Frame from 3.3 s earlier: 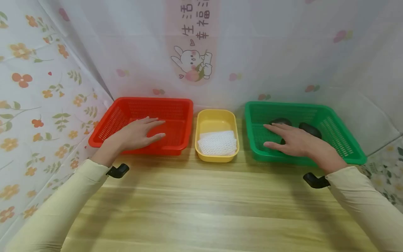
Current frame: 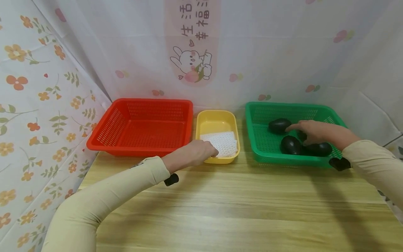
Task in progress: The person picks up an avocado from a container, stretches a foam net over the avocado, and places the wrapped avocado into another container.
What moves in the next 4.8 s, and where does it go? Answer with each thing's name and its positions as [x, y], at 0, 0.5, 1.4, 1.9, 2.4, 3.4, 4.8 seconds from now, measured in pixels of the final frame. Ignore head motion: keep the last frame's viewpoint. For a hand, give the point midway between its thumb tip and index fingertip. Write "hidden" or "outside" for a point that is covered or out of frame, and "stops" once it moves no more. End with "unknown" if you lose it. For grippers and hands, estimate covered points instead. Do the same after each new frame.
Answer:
dark green avocado: [291, 146] [291, 146] [290, 146] [292, 146] [294, 141] [289, 132] [271, 133]
right hand: [298, 139] [295, 141] [292, 148] [294, 147] [296, 142] [290, 133] [270, 134]

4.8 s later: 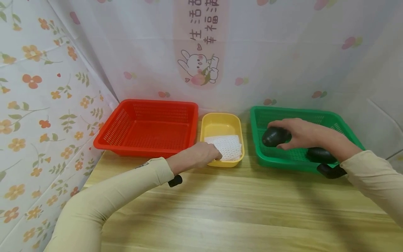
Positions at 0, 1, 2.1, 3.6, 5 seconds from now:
dark green avocado: [276, 137] [265, 141] [248, 155] [228, 176] [226, 179]
right hand: [275, 138] [265, 143] [248, 156] [231, 180] [231, 184]

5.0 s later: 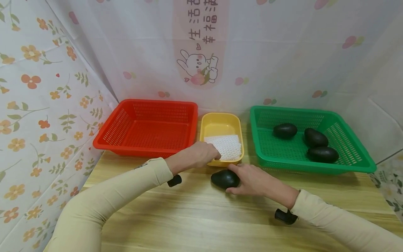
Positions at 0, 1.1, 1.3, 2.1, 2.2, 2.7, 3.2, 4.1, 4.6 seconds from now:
left hand: [216, 162] [216, 163] [217, 163] [218, 160] [219, 157] [226, 141] [227, 143] [228, 138] [220, 138]

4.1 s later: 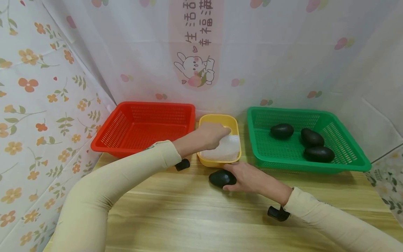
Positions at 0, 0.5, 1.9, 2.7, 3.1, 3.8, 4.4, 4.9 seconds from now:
white foam net sleeve: [221, 146] [217, 145] [212, 141] [215, 136] [221, 133] [223, 130] stops
left hand: [225, 139] [217, 139] [208, 136] [211, 133] [218, 126] [212, 137] [211, 134] [205, 131]
right hand: [227, 183] [225, 182] [227, 178] [223, 142] [223, 137] [224, 139] [225, 138] [227, 136]

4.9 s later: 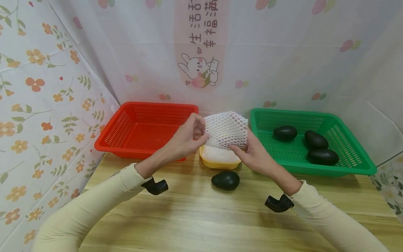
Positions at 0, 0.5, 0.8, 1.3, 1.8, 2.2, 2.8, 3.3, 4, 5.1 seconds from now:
white foam net sleeve: [225, 130] [230, 133] [230, 136] [228, 141] [224, 142] [216, 134] [213, 135] [212, 135] [212, 136] hidden
left hand: [209, 132] [215, 133] [214, 133] [220, 137] [223, 143] [215, 133] [211, 134] stops
right hand: [231, 137] [234, 139] [233, 141] [232, 146] [227, 156] [237, 149] [233, 172] [230, 180] [228, 182] [229, 184]

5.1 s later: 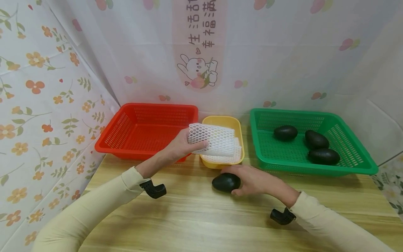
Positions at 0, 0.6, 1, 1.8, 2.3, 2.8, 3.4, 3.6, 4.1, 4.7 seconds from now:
dark green avocado: [227, 183] [229, 175] [233, 165] [243, 139] [244, 137] [239, 140] [232, 144] [229, 144] [228, 145] [222, 144]
right hand: [229, 184] [231, 177] [235, 166] [247, 141] [248, 139] [243, 141] [236, 144] [234, 144] stops

